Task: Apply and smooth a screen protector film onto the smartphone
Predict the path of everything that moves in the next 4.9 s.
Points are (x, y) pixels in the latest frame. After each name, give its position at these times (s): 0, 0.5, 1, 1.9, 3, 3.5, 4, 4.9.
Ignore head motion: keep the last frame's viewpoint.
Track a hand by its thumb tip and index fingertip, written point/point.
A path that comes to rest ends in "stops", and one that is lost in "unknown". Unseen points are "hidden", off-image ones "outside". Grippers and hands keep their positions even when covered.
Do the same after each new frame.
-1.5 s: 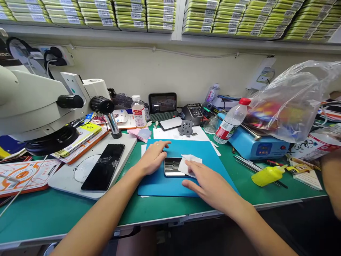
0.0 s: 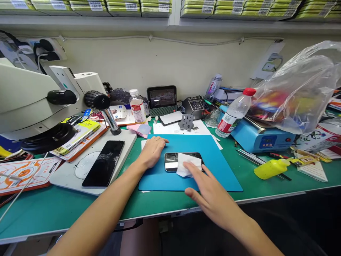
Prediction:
white cleaning wipe: (188, 164) (180, 153) (189, 164) (194, 158) (173, 155) (182, 156) (190, 160) (175, 155)
right hand: (183, 190)/(183, 163) (166, 171)/(175, 149) (181, 185)/(183, 160) (183, 171)/(191, 153) (158, 176)/(171, 151) (168, 176)/(179, 152) (177, 182)/(185, 156) (159, 180)/(173, 150)

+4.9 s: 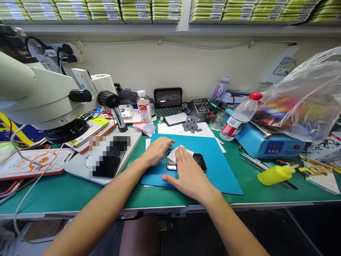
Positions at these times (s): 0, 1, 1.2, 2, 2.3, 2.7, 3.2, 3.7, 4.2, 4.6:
white cleaning wipe: (178, 154) (195, 159) (191, 160) (198, 162) (202, 158) (181, 157) (204, 162) (176, 167) (175, 167) (174, 154)
left hand: (171, 139)/(176, 143) (186, 164)/(193, 158) (191, 175)/(194, 157) (214, 192)/(200, 161) (224, 180)/(201, 155) (198, 175)/(181, 155) (229, 185)/(205, 159) (189, 185)/(175, 162) (187, 184)/(173, 164) (186, 164)/(173, 151)
right hand: (161, 176)/(176, 149) (196, 147)/(190, 148) (192, 150)/(185, 148) (197, 136)/(185, 133) stops

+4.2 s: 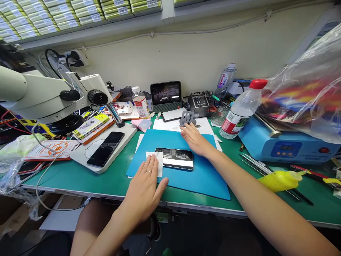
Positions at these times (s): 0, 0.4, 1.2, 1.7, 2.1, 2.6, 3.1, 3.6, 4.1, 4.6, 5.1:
silver-edged smartphone: (175, 159) (175, 159) (175, 159) (175, 159) (175, 157) (175, 157) (176, 157) (174, 147) (161, 138) (159, 140) (160, 142)
white cleaning wipe: (155, 161) (158, 149) (178, 158) (159, 154) (163, 153) (160, 153) (158, 157) (151, 155) (148, 159) stops
left hand: (167, 179)/(158, 159) (170, 160)/(161, 146) (200, 179)/(186, 155) (175, 167)/(164, 151) (182, 169)/(172, 150) (179, 169)/(166, 149) (161, 172)/(161, 154) (156, 160)/(155, 141) (166, 151)/(164, 134) (164, 154)/(162, 138) (165, 155)/(163, 138)
right hand: (181, 131)/(178, 127) (181, 130)/(179, 127) (179, 133)/(179, 128) (172, 160)/(167, 138) (173, 166)/(167, 143) (173, 167)/(167, 149) (174, 168)/(164, 147) (179, 157)/(171, 138) (175, 153)/(168, 135) (172, 155)/(166, 134) (172, 157)/(166, 136)

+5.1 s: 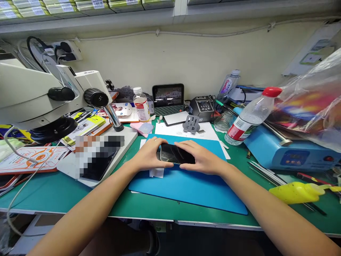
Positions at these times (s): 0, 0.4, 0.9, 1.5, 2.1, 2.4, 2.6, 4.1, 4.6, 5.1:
silver-edged smartphone: (177, 155) (179, 150) (175, 150) (166, 142) (165, 147) stops
left hand: (173, 165)/(169, 145) (178, 161)/(171, 137) (178, 162)/(170, 132) (176, 158)/(171, 135) (178, 163)/(174, 138) (178, 164)/(174, 138) (178, 165)/(174, 140) (177, 166)/(173, 143) (177, 166)/(173, 138) (178, 168)/(174, 139)
right hand: (181, 167)/(173, 143) (180, 164)/(174, 139) (180, 166)/(173, 139) (166, 146)/(156, 130) (168, 152)/(155, 131) (170, 155)/(156, 134) (171, 155)/(156, 133) (172, 156)/(160, 130) (167, 153)/(160, 127) (169, 156)/(159, 129)

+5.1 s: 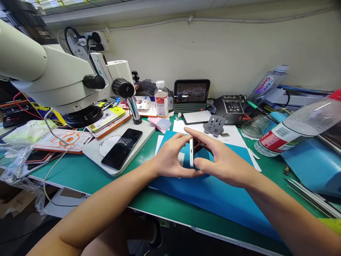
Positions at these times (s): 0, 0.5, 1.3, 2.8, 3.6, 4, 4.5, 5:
silver-edged smartphone: (192, 151) (192, 153) (192, 154) (190, 155) (198, 161) (202, 168) (206, 176) (207, 177)
clear black-rimmed screen protector: hidden hidden (196, 153) (202, 157) (232, 135) (227, 129) (201, 145) (197, 147)
left hand: (203, 175)/(201, 142) (203, 175)/(202, 142) (202, 175)/(202, 141) (204, 177)/(200, 143) (197, 172)/(193, 146) (196, 179)/(194, 154) (197, 189)/(195, 163) (193, 157)/(191, 149)
right hand: (195, 160)/(184, 128) (197, 161)/(183, 127) (199, 162)/(185, 127) (197, 176)/(198, 144) (243, 131)/(253, 110) (228, 138)/(230, 123) (214, 155)/(213, 137) (215, 156)/(213, 137)

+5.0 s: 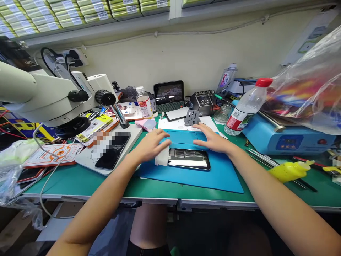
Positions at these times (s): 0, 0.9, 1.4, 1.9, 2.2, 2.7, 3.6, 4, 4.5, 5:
white cleaning wipe: (162, 156) (170, 142) (181, 154) (183, 155) (192, 160) (181, 162) (170, 159) (167, 158) (176, 161) (176, 165)
left hand: (172, 144)/(172, 139) (165, 138)/(165, 138) (191, 177)/(184, 153) (197, 182)/(185, 155) (216, 193)/(200, 160) (185, 187)/(180, 162) (162, 161)/(163, 162) (159, 157)/(166, 151) (165, 161)/(177, 148) (175, 176)/(174, 167)
right hand: (192, 141)/(191, 126) (196, 136)/(192, 127) (195, 137)/(191, 128) (194, 138)/(190, 129) (195, 138)/(191, 129) (195, 138)/(190, 130) (196, 131)/(191, 126) stops

